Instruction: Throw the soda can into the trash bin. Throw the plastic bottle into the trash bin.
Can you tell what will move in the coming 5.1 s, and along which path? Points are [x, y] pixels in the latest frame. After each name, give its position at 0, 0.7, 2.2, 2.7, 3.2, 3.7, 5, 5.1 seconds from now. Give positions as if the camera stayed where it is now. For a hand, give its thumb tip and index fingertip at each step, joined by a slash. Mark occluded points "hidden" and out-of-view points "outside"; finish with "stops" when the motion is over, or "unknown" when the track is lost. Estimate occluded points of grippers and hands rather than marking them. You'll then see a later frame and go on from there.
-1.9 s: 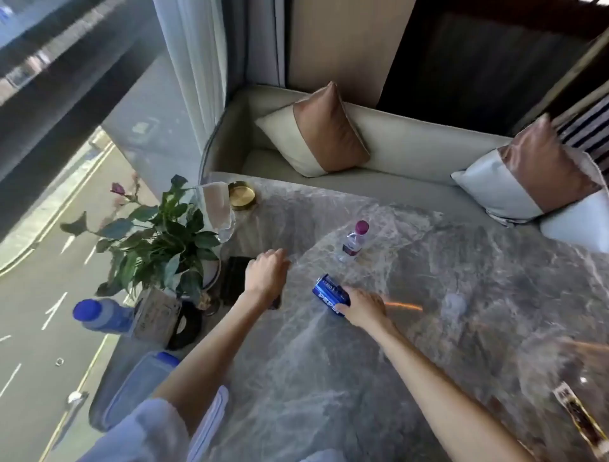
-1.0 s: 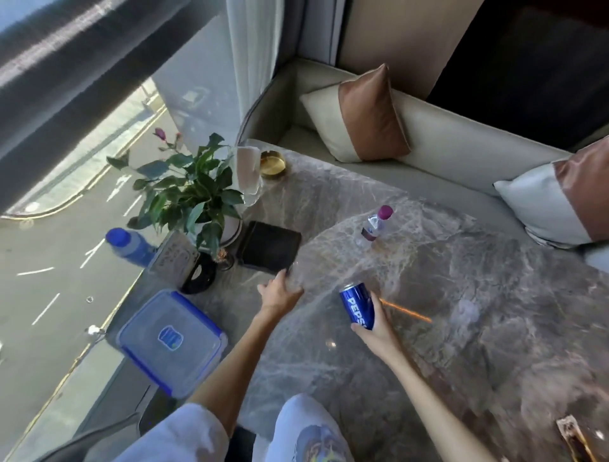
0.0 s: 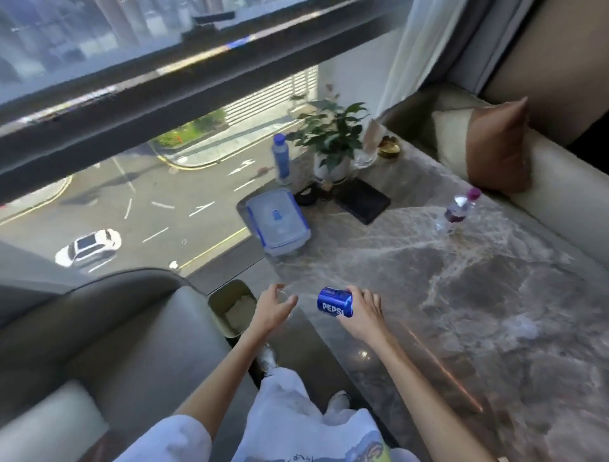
blue Pepsi can: [335, 302] [233, 281] [250, 316] stops
small white scrap: [283, 295] [155, 299] hidden hidden hidden hidden hidden hidden
left hand: [298, 298]/[286, 288] [162, 296]/[154, 301] [223, 314]/[221, 306] [221, 307]/[214, 299] [354, 342]/[351, 329] [449, 408]/[449, 388] [253, 196]/[247, 207] [253, 199]/[249, 210]
right hand: [340, 315]/[346, 289] [215, 286]/[220, 267] [237, 312]/[237, 298] [240, 312]/[245, 293] [401, 402]/[416, 384] outside [296, 214]/[305, 207] [297, 214]/[306, 207]

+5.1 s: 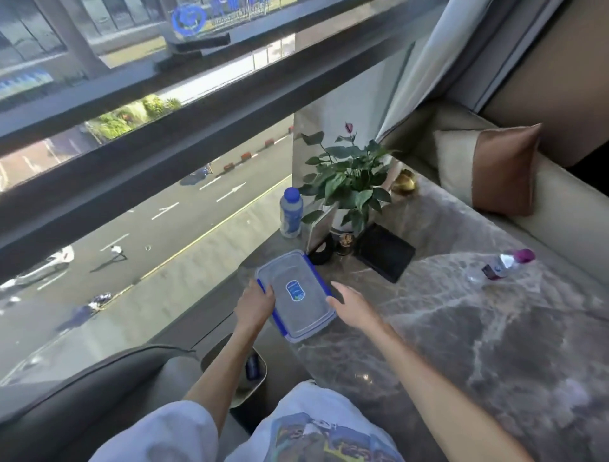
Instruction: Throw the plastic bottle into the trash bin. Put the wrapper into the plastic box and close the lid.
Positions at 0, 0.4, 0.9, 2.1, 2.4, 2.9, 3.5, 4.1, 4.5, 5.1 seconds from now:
clear plastic bottle with purple cap: [498, 268] [498, 268] [498, 268] [385, 215] [179, 245] [194, 353] [234, 362] [244, 371] [244, 371] hidden
left hand: [271, 281]/[263, 289] [305, 270]/[300, 270] [507, 257]/[501, 246] [345, 189]/[352, 194] [95, 255]/[113, 248] [154, 383]/[155, 383] [222, 353]/[220, 353] [222, 365]/[219, 357] [208, 392]/[205, 392] [297, 384]/[292, 381]
right hand: [329, 296]/[335, 281] [349, 287]/[354, 273] [498, 304]/[507, 296] [410, 235]/[419, 209] [206, 251]/[216, 214] [198, 335]/[209, 319] [238, 364]/[249, 367] [237, 362]/[242, 351] [225, 380]/[233, 367] [321, 383]/[321, 368]

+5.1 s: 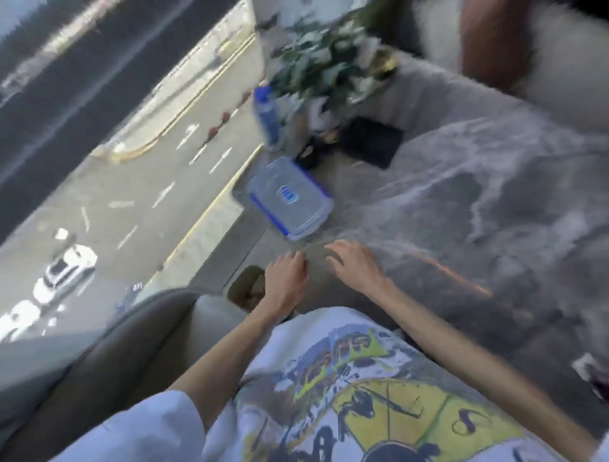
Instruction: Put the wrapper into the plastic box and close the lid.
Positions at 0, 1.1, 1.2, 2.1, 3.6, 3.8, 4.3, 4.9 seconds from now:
clear plastic box with blue latches: [291, 200] [291, 200] [291, 200] [369, 229] [496, 287] [489, 288] [494, 300] [472, 267]
clear plastic lid with blue label: [288, 194] [288, 194] [288, 194] [370, 221] [503, 281] [496, 284] [536, 277] [556, 335]
left hand: [307, 263]/[303, 264] [322, 184]/[324, 190] [282, 180]/[285, 181] [350, 222]/[343, 221] [477, 269]/[475, 268] [457, 269]/[469, 271] [501, 252]/[484, 236] [439, 266]/[437, 259]
right hand: [329, 258]/[327, 248] [394, 205]/[397, 197] [356, 192]/[359, 185] [400, 227]/[396, 229] [552, 299]/[534, 301] [545, 306]/[527, 304] [567, 283]/[555, 280] [586, 345]/[580, 346]

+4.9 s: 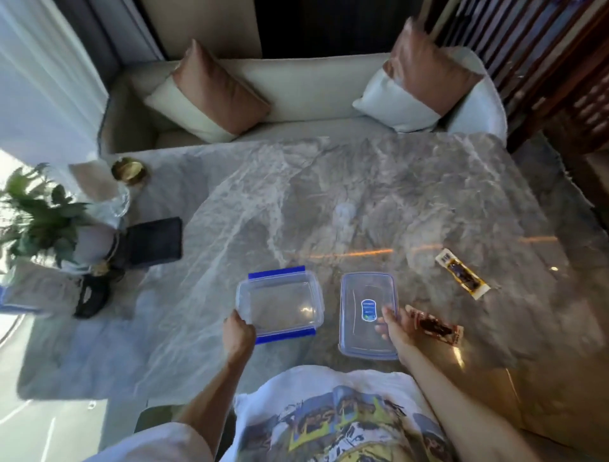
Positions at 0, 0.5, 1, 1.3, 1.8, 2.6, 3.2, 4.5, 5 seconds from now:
clear plastic box with blue latches: [280, 305] [276, 320] stops
clear plastic lid with blue label: [368, 312] [343, 311] stops
red and white snack wrapper: [436, 326] [436, 326] [436, 326] [424, 324] [419, 327] [452, 276] [446, 273] [415, 295] [321, 306]
left hand: [246, 330]/[246, 321] [242, 336]/[239, 330] [254, 309]/[237, 295] [359, 279]/[359, 276] [412, 316]/[408, 313] [452, 257]/[443, 254] [449, 255]/[447, 248] [421, 297]/[420, 294] [310, 315]/[305, 316]
right hand: [384, 308]/[385, 309] [351, 307]/[365, 303] [374, 303]/[392, 296] [457, 304]/[455, 305] [470, 335]/[463, 343] [492, 290]/[502, 290] [486, 281]/[487, 274] [460, 291]/[457, 290] [353, 299]/[350, 297]

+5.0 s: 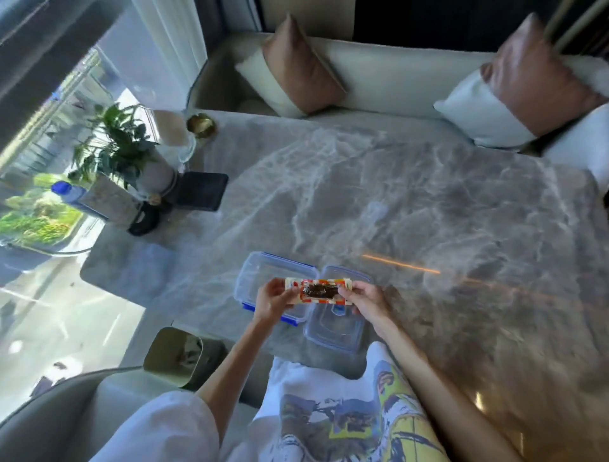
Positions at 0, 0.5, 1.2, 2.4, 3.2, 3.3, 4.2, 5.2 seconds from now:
clear plastic box with blue latches: [274, 284] [274, 284] [274, 284] [274, 284] [274, 284] [274, 284] [277, 288] [289, 291]
clear plastic lid with blue label: [339, 311] [339, 311] [339, 311] [377, 267] [277, 283] [276, 283] [278, 283] [291, 287]
red and white snack wrapper: [319, 291] [283, 286] [288, 293] [286, 291] [286, 291] [286, 291] [286, 289] [299, 295]
left hand: [296, 290]/[292, 289] [252, 273]/[254, 283] [255, 280]/[257, 274] [349, 240]/[346, 231] [239, 278]/[239, 279] [240, 278]/[238, 278] [237, 267]/[227, 264] [273, 296]/[269, 303]
right hand: [342, 291]/[341, 289] [292, 294]/[284, 289] [286, 298]/[289, 285] [398, 302]/[419, 294] [306, 295]/[315, 291] [306, 297]/[315, 291] [294, 278]/[317, 253] [297, 296]/[330, 299]

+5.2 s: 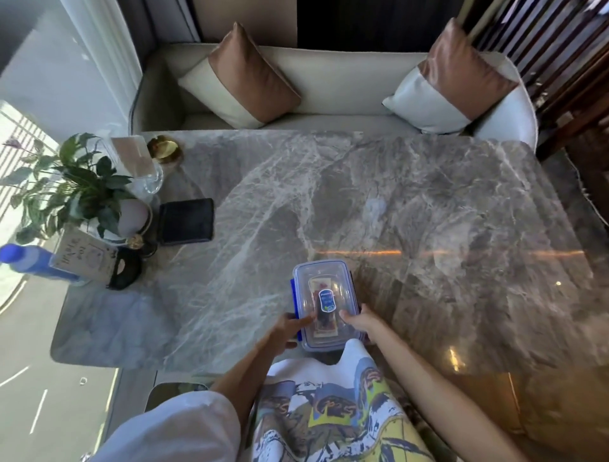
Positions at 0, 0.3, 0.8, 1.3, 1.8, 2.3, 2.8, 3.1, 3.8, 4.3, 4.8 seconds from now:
clear plastic box with blue latches: [325, 306] [325, 306] [326, 306] [320, 311] [326, 303] [326, 300] [323, 298] [252, 307] [107, 333] [101, 332] [102, 330]
clear plastic lid with blue label: [326, 301] [326, 300] [327, 301] [321, 307] [326, 300] [328, 296] [324, 295] [245, 307] [80, 338] [74, 337] [76, 332]
left hand: [317, 315]/[310, 324] [315, 316]/[302, 313] [314, 313]/[305, 316] [320, 334]/[315, 341] [295, 303]/[288, 298] [305, 314]/[287, 286] [306, 330]/[310, 291] [227, 342]/[231, 301] [88, 375]/[76, 331] [92, 356]/[73, 326] [94, 353]/[73, 324]
right hand: [339, 308]/[366, 302] [337, 310]/[363, 307] [334, 311]/[359, 310] [341, 305]/[350, 294] [352, 308]/[369, 302] [351, 297]/[365, 273] [340, 333]/[341, 292] [267, 337]/[263, 299] [118, 359]/[102, 329] [115, 363]/[100, 328] [113, 360]/[102, 325]

